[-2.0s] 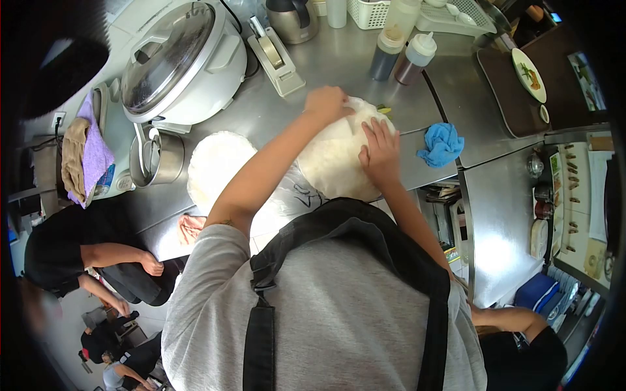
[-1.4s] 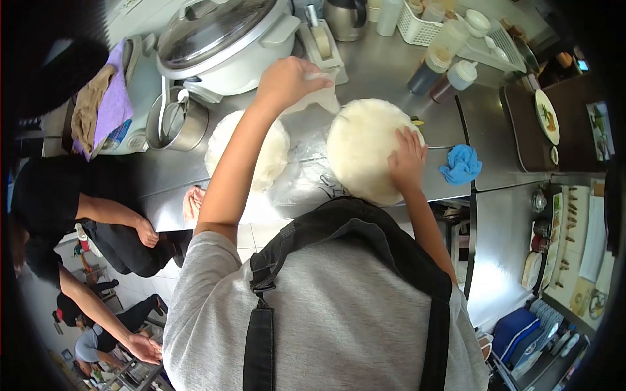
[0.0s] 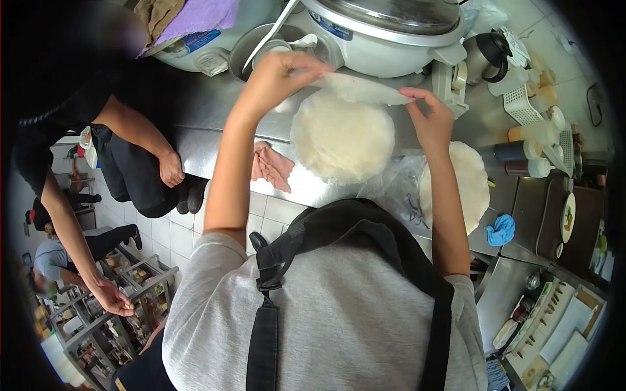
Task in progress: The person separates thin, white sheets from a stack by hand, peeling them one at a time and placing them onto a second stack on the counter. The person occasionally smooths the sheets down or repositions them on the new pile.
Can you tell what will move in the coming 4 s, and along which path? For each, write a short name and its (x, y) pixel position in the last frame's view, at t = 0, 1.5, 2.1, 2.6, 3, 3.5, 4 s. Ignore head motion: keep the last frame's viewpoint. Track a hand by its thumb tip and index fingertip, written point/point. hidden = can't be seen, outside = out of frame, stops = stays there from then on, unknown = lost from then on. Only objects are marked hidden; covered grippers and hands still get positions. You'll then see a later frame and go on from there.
thin round white wrapper sheet: (360, 90) (346, 136) stops
thin round white wrapper sheet: hidden (470, 205) (470, 205) (466, 193) (462, 193) (465, 197) (461, 198)
left hand: (317, 77)/(328, 71) (229, 226)/(228, 226) (373, 216)/(381, 197) (432, 191)/(432, 169) (440, 195)/(448, 169) (450, 189)/(456, 177) (437, 183)/(439, 176)
right hand: (407, 104)/(404, 95) (409, 329)/(397, 320) (422, 329)/(411, 320) (480, 228)/(475, 216) (453, 182)/(449, 174) (456, 181)/(447, 179) (457, 185)/(450, 185)

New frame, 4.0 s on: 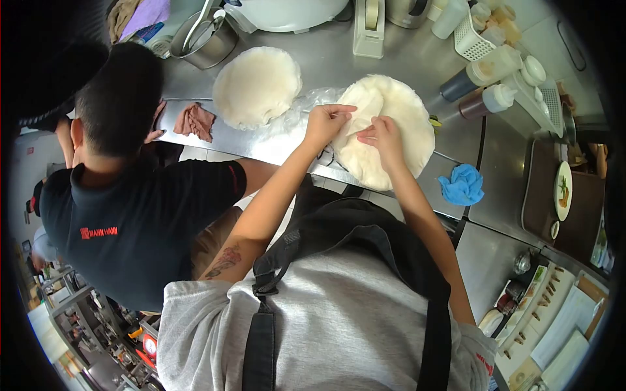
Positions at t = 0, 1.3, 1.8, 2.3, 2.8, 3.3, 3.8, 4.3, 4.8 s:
thin round white wrapper sheet: (381, 132) (391, 135) (442, 178) (496, 227) (389, 138) (366, 134) (354, 141) (350, 141) (362, 133)
left hand: (349, 118)/(353, 111) (394, 126)/(395, 101) (394, 125)/(397, 102) (393, 124)/(395, 103) (348, 121)/(353, 124) (345, 116)/(353, 111) (339, 142)/(348, 111) (332, 144)/(343, 111) (365, 101)/(373, 96)
right hand: (375, 118)/(369, 121) (434, 131)/(435, 132) (484, 189)/(480, 189) (544, 223)/(536, 214) (365, 139)/(369, 128) (349, 134)/(362, 114) (349, 137)/(356, 122) (343, 134)/(346, 122) (388, 121)/(410, 101)

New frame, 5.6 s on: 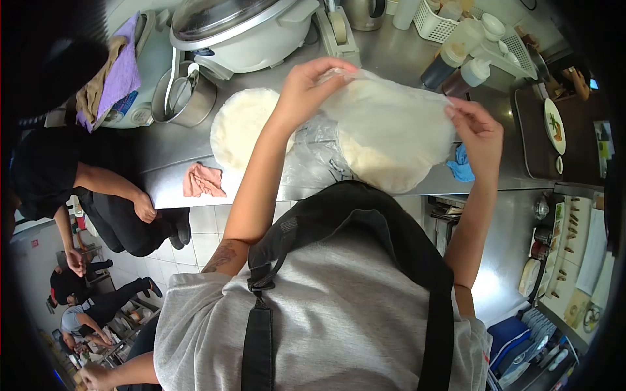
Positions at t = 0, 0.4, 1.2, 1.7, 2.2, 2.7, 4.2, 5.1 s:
thin round white wrapper sheet: (393, 125) (378, 132) (372, 140) (367, 137) (377, 140) (412, 125) (419, 144) (498, 191)
thin round white wrapper sheet: hidden hidden hidden hidden (366, 135) (351, 112) (351, 130) (351, 136)
left hand: (347, 79)/(352, 75) (342, 110)/(328, 81) (360, 142)/(360, 122) (353, 120)/(339, 93) (373, 119)/(368, 123) (315, 95)/(317, 107) (320, 96)/(317, 105) (353, 92)/(350, 98)
right hand: (452, 113)/(451, 98) (429, 174)/(425, 160) (377, 143)/(370, 141) (387, 151)/(388, 146) (374, 125)/(385, 117) (447, 123)/(446, 128) (454, 123)/(453, 133) (538, 178)/(522, 166)

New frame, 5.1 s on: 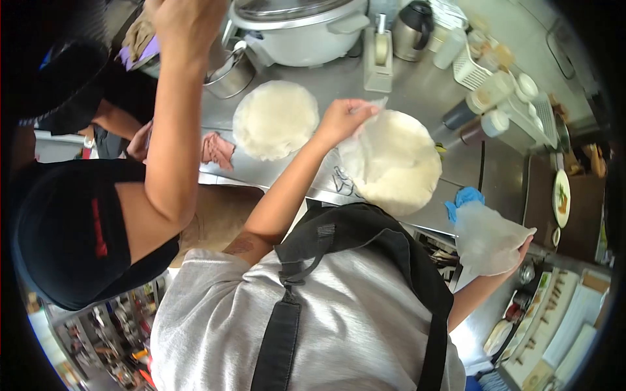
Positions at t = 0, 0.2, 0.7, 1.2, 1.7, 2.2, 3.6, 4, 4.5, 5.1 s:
thin round white wrapper sheet: (487, 240) (489, 233) (376, 109) (264, 107) (276, 118) stops
thin round white wrapper sheet: (362, 149) (324, 109) (277, 118) hidden hidden hidden hidden hidden hidden hidden
left hand: (374, 108)/(370, 113) (292, 79)/(295, 82) (249, 126)/(231, 107) (217, 107)/(235, 112) (239, 123)/(221, 113) (339, 160)/(342, 144) (366, 183)/(350, 151) (361, 180)/(351, 143) (369, 162)/(367, 142) (380, 144)/(378, 127)
right hand: (529, 236)/(516, 222) (527, 216)/(511, 202) (404, 72)/(377, 73) (300, 63)/(296, 66) (319, 128)/(327, 104) (363, 192)/(372, 172) (373, 183)/(376, 182) (407, 172)/(407, 173) (382, 158)/(383, 156) (401, 157)/(409, 151)

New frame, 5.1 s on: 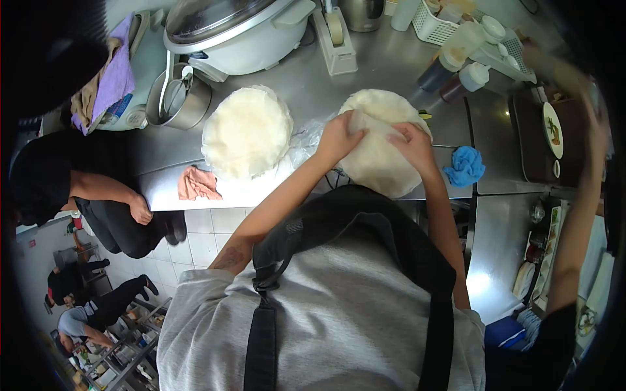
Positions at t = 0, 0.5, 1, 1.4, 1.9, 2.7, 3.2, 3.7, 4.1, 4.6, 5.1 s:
thin round white wrapper sheet: (381, 149) (376, 146) (379, 145) (377, 144) (388, 147) (393, 151) (432, 188) (492, 217) (319, 135) (240, 134) (248, 133)
left hand: (363, 130)/(355, 112) (349, 122)/(346, 114) (358, 114)/(361, 100) (373, 104)/(367, 103) (371, 104)/(366, 103) (400, 129)/(403, 107) (400, 131)/(403, 109) (393, 150)/(398, 116) (277, 131)/(286, 104) (194, 118)/(198, 112) (239, 131)/(234, 113)
right hand: (388, 137)/(395, 128) (377, 109)/(380, 109) (396, 125)/(402, 117) (397, 108)/(403, 110) (440, 150)/(439, 155) (432, 135)/(435, 140) (469, 197)/(464, 199) (526, 205)/(522, 207) (322, 99)/(323, 96) (265, 101)/(270, 91) (339, 140)/(343, 130)

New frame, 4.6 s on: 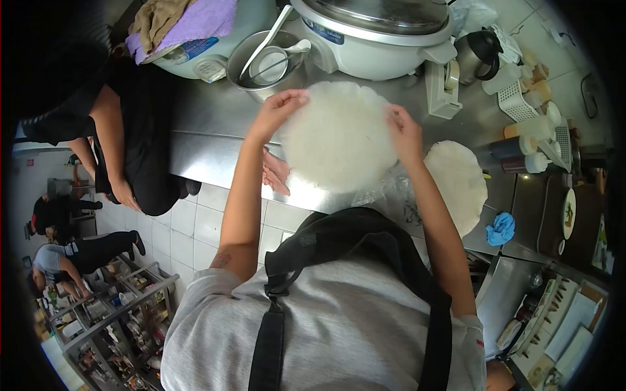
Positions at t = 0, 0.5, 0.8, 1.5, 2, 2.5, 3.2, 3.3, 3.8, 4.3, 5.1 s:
thin round white wrapper sheet: (455, 186) (455, 186) (455, 190) (454, 194) (450, 200) (451, 196) (451, 195) (456, 196) (462, 205) (455, 209) (462, 210)
left hand: (307, 102)/(306, 95) (350, 136)/(353, 117) (426, 177)/(433, 161) (452, 194)/(451, 190) (453, 167)/(451, 159) (461, 164)/(459, 154) (456, 164)/(450, 155) (456, 163)/(457, 152) (457, 206)/(456, 205) (441, 225)/(458, 211) (469, 222)/(476, 216)
right hand: (383, 118)/(386, 109) (429, 180)/(435, 172) (432, 183)/(438, 178) (455, 178)/(450, 174) (461, 181)/(460, 177) (468, 183)/(468, 183) (483, 207)/(479, 211) (487, 216)/(482, 220) (465, 215)/(481, 204) (478, 225)/(468, 228) (494, 209)/(502, 203)

